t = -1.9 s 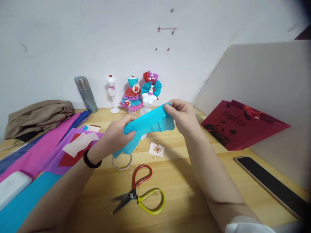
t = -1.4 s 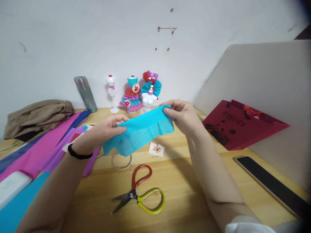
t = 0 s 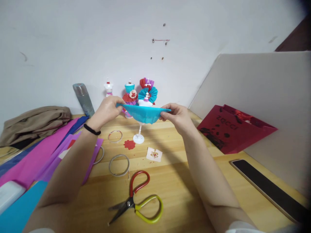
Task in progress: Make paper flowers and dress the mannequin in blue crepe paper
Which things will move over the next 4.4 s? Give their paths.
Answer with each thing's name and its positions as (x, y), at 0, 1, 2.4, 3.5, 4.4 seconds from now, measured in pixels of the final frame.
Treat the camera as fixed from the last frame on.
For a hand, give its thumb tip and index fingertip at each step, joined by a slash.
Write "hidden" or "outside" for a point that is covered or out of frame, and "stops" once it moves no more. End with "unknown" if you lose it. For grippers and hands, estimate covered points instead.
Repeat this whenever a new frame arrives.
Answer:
blue crepe paper strip: (145, 114) (147, 111) (146, 118) (142, 132) (139, 134)
white mini mannequin with purple collar: (141, 124) (141, 124) (145, 123) (141, 137) (144, 143)
right hand: (159, 114)/(161, 111) (160, 109)/(160, 105) (153, 109)/(152, 105) (151, 121)/(153, 119) (168, 125)/(169, 128)

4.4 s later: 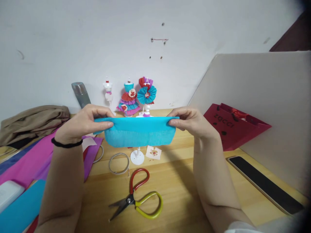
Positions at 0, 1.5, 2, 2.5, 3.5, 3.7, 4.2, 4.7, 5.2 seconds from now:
blue crepe paper strip: (139, 131) (144, 126) (144, 126) (145, 127) (148, 125) (147, 125) (148, 124) (148, 123) (144, 130)
white mini mannequin with purple collar: (144, 116) (144, 116) (144, 116) (144, 116) (146, 133) (145, 132) (144, 133) (138, 131) (134, 132)
left hand: (115, 124)/(112, 127) (118, 116)/(119, 119) (117, 115)/(119, 115) (125, 120)/(131, 120) (151, 137)/(143, 104) (152, 130)/(145, 107) (151, 129)/(151, 118) (142, 123)/(145, 113) (133, 126)/(138, 118)
right hand: (168, 122)/(168, 125) (163, 114)/(165, 117) (159, 114)/(159, 113) (151, 114)/(151, 114) (148, 115)/(149, 112) (149, 115)/(149, 112) (159, 112)/(157, 109) (162, 122)/(162, 121) (169, 128)/(165, 132)

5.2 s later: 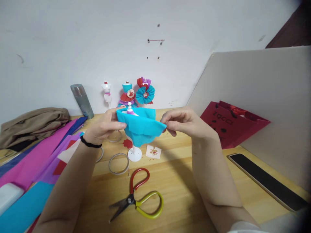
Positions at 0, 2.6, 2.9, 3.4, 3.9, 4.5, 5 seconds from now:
blue crepe paper strip: (141, 127) (127, 117) (132, 123) (143, 127) (149, 122) (147, 123) (146, 124)
white mini mannequin with purple collar: (132, 130) (120, 126) (123, 127) (133, 127) (139, 126) (142, 127) (142, 127)
left hand: (130, 125)/(136, 117) (114, 117)/(119, 112) (119, 122)/(124, 115) (134, 125)/(139, 115) (143, 124)/(144, 110) (147, 127)/(145, 110) (144, 127)/(143, 109)

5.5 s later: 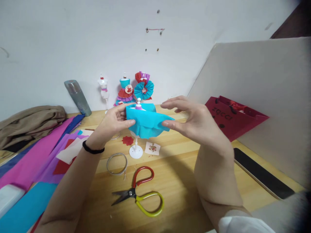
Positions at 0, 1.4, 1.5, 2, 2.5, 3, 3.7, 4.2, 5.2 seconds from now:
blue crepe paper strip: (146, 122) (140, 126) (140, 126) (139, 124) (140, 121) (138, 118) (137, 120) (137, 121) (137, 126)
left hand: (139, 123)/(138, 105) (138, 128)/(140, 108) (138, 127)/(140, 107) (139, 127)/(141, 107) (140, 128)/(137, 95) (139, 124)/(136, 97) (137, 123)/(130, 121) (134, 123)/(127, 126) (130, 123)/(131, 125)
right hand: (160, 122)/(159, 109) (146, 117)/(150, 122) (145, 118)/(148, 122) (147, 114)/(142, 118) (137, 127)/(138, 112) (135, 124)/(138, 109) (135, 125)/(138, 110) (134, 127)/(137, 110) (141, 134)/(136, 105)

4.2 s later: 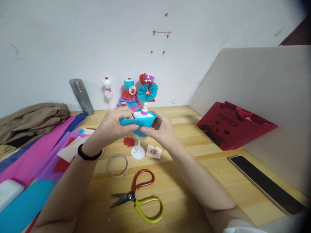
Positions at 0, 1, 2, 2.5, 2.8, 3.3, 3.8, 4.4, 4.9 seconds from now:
left hand: (137, 124)/(131, 128) (134, 124)/(134, 127) (131, 123)/(135, 122) (134, 123)/(135, 121) (137, 124)/(135, 123) (138, 127)/(137, 124) (138, 129)/(134, 127) (137, 127)/(133, 125) (136, 126)/(132, 123)
right hand: (138, 129)/(141, 111) (145, 136)/(140, 106) (140, 138)/(141, 101) (146, 138)/(139, 104) (149, 134)/(139, 107) (150, 131)/(142, 123) (148, 129)/(143, 119) (146, 124)/(148, 118) (146, 123)/(141, 120)

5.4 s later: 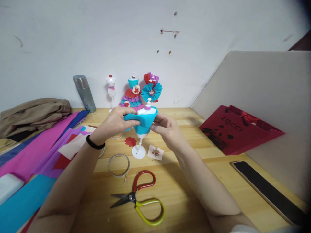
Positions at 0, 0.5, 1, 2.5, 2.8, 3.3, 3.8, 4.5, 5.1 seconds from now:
blue crepe paper strip: (143, 122) (145, 120) (138, 120) (141, 127) (140, 129) (147, 120) (147, 116) (138, 118) (147, 123)
white mini mannequin with purple collar: (144, 126) (146, 124) (148, 127) (142, 129) (140, 131) (147, 125) (146, 123) (132, 125) (141, 129)
left hand: (140, 122)/(134, 123) (142, 123)/(139, 121) (136, 123)/(127, 120) (127, 109)/(134, 110) (141, 115)/(141, 108) (139, 103)/(142, 101) (156, 125)/(152, 113) (133, 120)/(136, 116) (147, 128)/(149, 119)
right hand: (146, 125)/(143, 118) (141, 128)/(145, 114) (144, 126)/(147, 114) (138, 134)/(139, 120) (136, 136)/(138, 125) (142, 127)/(145, 120) (144, 124)/(145, 118) (156, 111)/(156, 104) (160, 115)/(158, 112)

